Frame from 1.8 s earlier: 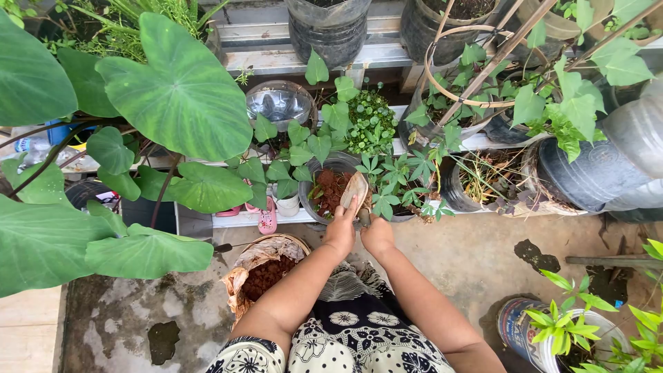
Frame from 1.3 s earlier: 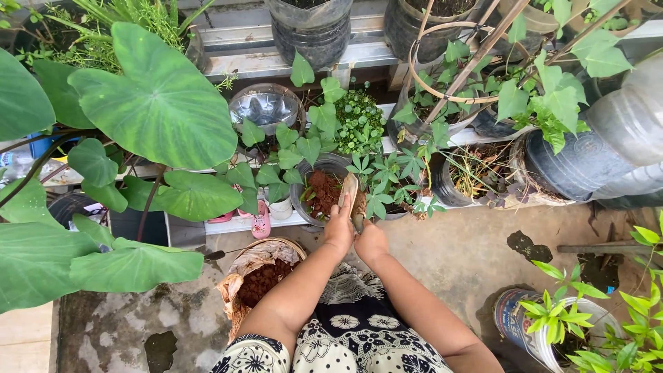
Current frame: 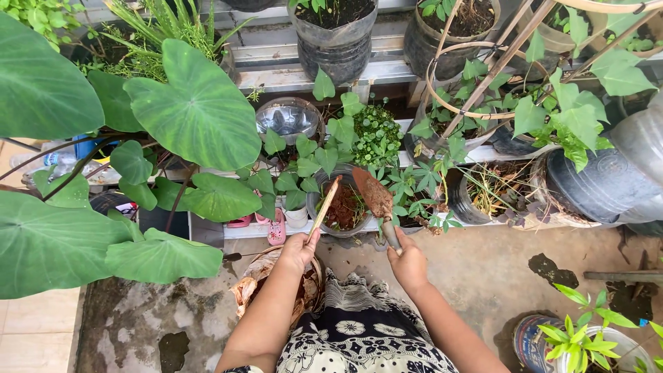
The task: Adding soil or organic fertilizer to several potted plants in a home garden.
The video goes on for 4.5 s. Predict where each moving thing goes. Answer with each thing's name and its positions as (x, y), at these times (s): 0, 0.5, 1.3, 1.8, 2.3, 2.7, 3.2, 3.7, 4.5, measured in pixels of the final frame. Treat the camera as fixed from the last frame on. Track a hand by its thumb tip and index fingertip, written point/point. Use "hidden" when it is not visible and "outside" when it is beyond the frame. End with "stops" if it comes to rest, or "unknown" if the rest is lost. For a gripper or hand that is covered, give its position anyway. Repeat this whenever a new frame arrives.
metal garden trowel: (375, 197) (371, 194) (367, 209) (362, 215) (352, 240) (313, 283) (302, 290) (283, 286) (295, 269)
small yellow-green plastic tray: (326, 205) (339, 210) (322, 216) (307, 232) (274, 277) (231, 337) (220, 340) (219, 318) (224, 315)
left hand: (310, 233)/(315, 230) (324, 237)/(328, 234) (306, 241)/(312, 241) (290, 255)/(295, 254) (264, 296)/(267, 293) (233, 343)/(210, 341) (218, 348)/(207, 351) (220, 336)/(212, 339) (239, 341)/(239, 337)
right hand: (389, 248)/(397, 226) (381, 240)/(389, 219) (384, 244)/(383, 224) (383, 255)/(381, 232) (362, 273)/(365, 261) (325, 310)/(328, 300) (314, 318)/(320, 302) (301, 300)/(300, 292) (308, 299)/(310, 295)

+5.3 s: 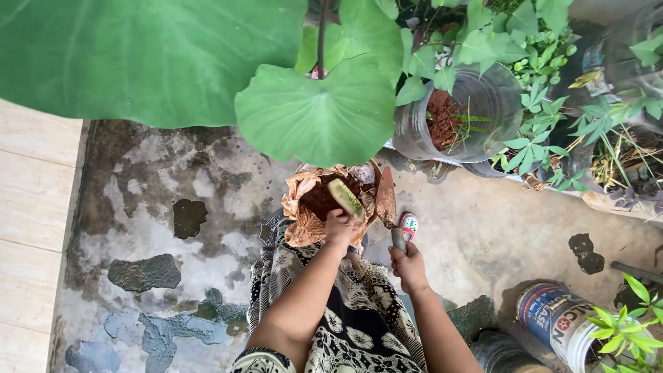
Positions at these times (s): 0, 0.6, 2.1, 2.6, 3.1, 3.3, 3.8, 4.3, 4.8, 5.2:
metal garden trowel: (386, 202) (383, 193) (343, 230) (353, 222) (358, 223) (360, 223) (366, 227) (369, 222) (375, 218) (365, 217)
small yellow-green plastic tray: (346, 199) (367, 173) stops
stained plastic bag of red soil: (323, 204) (325, 205) (324, 212) (327, 222) (325, 217) stops
left hand: (354, 217)/(343, 210) (307, 249)/(283, 231) (313, 253)/(312, 247) (314, 255)/(313, 256) (313, 258)/(311, 253) (314, 259)/(311, 256) (315, 261)/(313, 259) (315, 260)/(309, 253) (316, 260)/(314, 258) (316, 258)/(313, 252)
right hand: (389, 247)/(393, 246) (395, 235)/(394, 233) (330, 257)/(329, 245) (381, 231)/(358, 218) (385, 246)/(376, 231) (386, 246)/(376, 232) (396, 256)/(380, 238) (395, 249)/(385, 234) (393, 240)/(385, 231) (387, 242)/(380, 226)

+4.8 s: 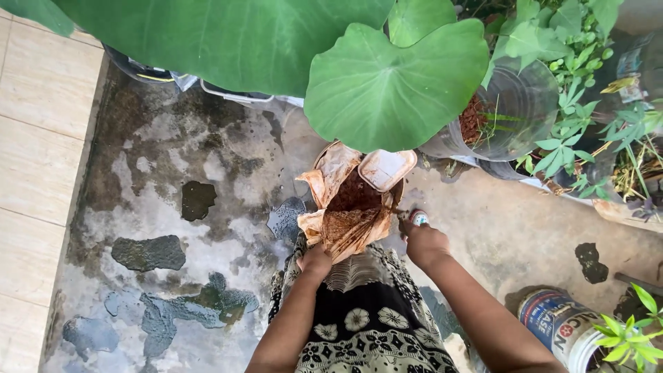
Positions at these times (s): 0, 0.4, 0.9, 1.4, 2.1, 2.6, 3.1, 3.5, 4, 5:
metal garden trowel: (396, 214) (384, 213) (376, 217) (371, 194) (388, 207) (372, 212) (356, 206) (366, 209) (376, 203) (383, 214)
small yellow-green plastic tray: (386, 168) (386, 168) (386, 168) (386, 168) (386, 168) (386, 168) (386, 168) (386, 168) (386, 168) (357, 165)
stained plastic bag of red soil: (344, 207) (344, 207) (344, 207) (348, 206) (347, 204) (346, 205) (341, 208) (344, 206) (358, 197) (358, 197)
left hand: (329, 252)/(326, 250) (329, 250)/(325, 244) (330, 249)/(325, 243) (330, 255)/(328, 250) (330, 250)/(326, 248) (330, 251)/(328, 249) (321, 254)/(316, 250) (316, 247)/(312, 247) (343, 195)/(335, 186) (353, 168)/(336, 158)
right hand: (412, 237)/(405, 229) (404, 240)/(398, 224) (387, 249)/(385, 229) (384, 217)/(382, 208) (415, 228)/(405, 220) (386, 227)/(382, 221) (374, 223)/(372, 215) (378, 233)/(376, 218) (393, 236)/(389, 215) (412, 248)/(397, 230)

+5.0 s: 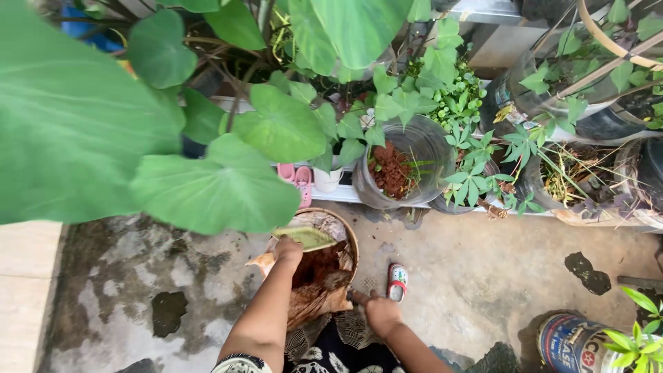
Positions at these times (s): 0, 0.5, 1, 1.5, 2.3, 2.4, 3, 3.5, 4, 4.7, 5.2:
metal garden trowel: (337, 281) (341, 292) (390, 336) (474, 234) (452, 153) (453, 155) (446, 171) (448, 178) (463, 174) (448, 178) (454, 175)
small yellow-green plastic tray: (305, 238) (230, 285) (270, 318) (382, 243) (427, 172) (427, 172) (418, 175) (422, 176) (422, 166) (425, 174) (427, 177)
left hand: (303, 242)/(286, 237) (224, 303)/(216, 295) (242, 341)/(202, 312) (358, 245)/(363, 235) (401, 185)/(397, 177) (400, 188)/(398, 176) (393, 183)/(394, 171) (404, 184)/(402, 173) (400, 176)/(395, 167) (417, 187)/(416, 181) (412, 185)/(410, 177)
right hand: (372, 307)/(354, 293) (382, 337)/(367, 312) outside (501, 318)/(509, 279) (482, 183)/(469, 183) (481, 184)/(470, 183) (474, 203)/(467, 205) (474, 213)/(462, 206) (460, 214)/(464, 198) (454, 232)/(452, 197) (461, 240)/(461, 200)

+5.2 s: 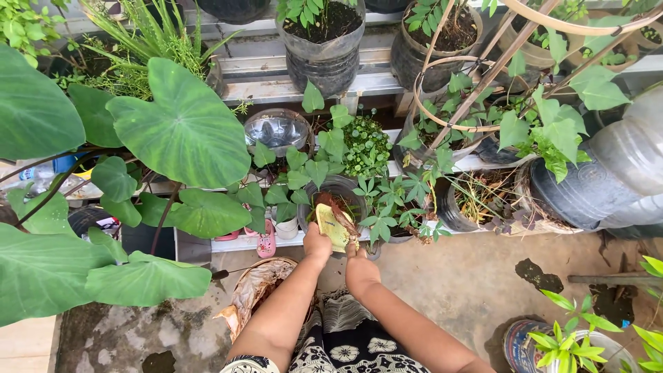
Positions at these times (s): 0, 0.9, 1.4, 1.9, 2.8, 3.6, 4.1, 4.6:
metal garden trowel: (347, 224) (363, 215) (352, 211) (353, 219) (362, 240) (304, 298) (303, 309) (295, 296)
small yellow-green plastic tray: (331, 227) (322, 213) (319, 220) (300, 231) (300, 242) (225, 343) (232, 340) (260, 302)
left hand: (324, 234)/(323, 228) (304, 226)/(304, 219) (300, 236)/(300, 229) (280, 248)/(280, 246) (282, 259)/(279, 256) (214, 360)/(209, 363) (220, 358)/(216, 358) (253, 320)/(250, 313)
right hand: (356, 271)/(355, 241) (378, 267)/(379, 239) (380, 258)/(373, 228) (365, 254)/(367, 231) (369, 270)/(372, 250) (312, 323)/(315, 318) (313, 337)/(317, 332) (306, 318)/(310, 309)

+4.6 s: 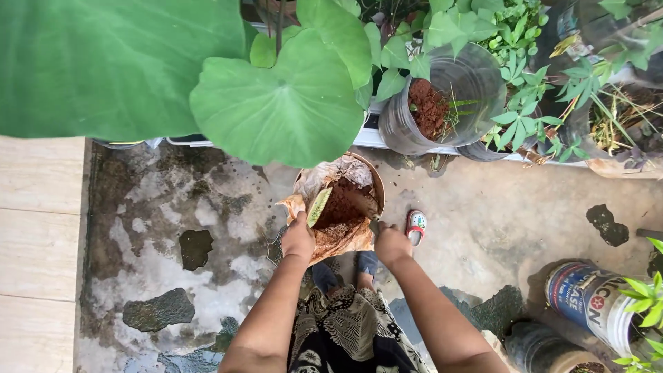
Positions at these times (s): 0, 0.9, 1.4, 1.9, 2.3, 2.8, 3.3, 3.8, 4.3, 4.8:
metal garden trowel: (364, 207) (360, 200) (351, 204) (341, 212) (342, 213) (369, 231) (518, 160) (525, 114) (512, 100) (503, 103)
small yellow-green plastic tray: (318, 206) (313, 205) (312, 200) (301, 208) (298, 218) (318, 228) (466, 125) (485, 69) (509, 80) (506, 93)
left hand: (307, 226)/(304, 217) (306, 222)/(300, 206) (312, 223)/(301, 210) (300, 231)/(296, 220) (302, 243)/(299, 234) (321, 259)/(314, 243) (455, 169)/(451, 151) (473, 99)/(469, 91) (487, 118)/(482, 109) (487, 139)/(488, 126)
right hand: (378, 235)/(381, 226) (369, 216)/(362, 211) (349, 222)/(349, 216) (340, 237)/(344, 224) (345, 253)/(354, 228) (374, 276)/(383, 250) (505, 233)/(505, 202) (520, 154)/(530, 137) (509, 131)/(507, 119) (494, 136)/(495, 123)

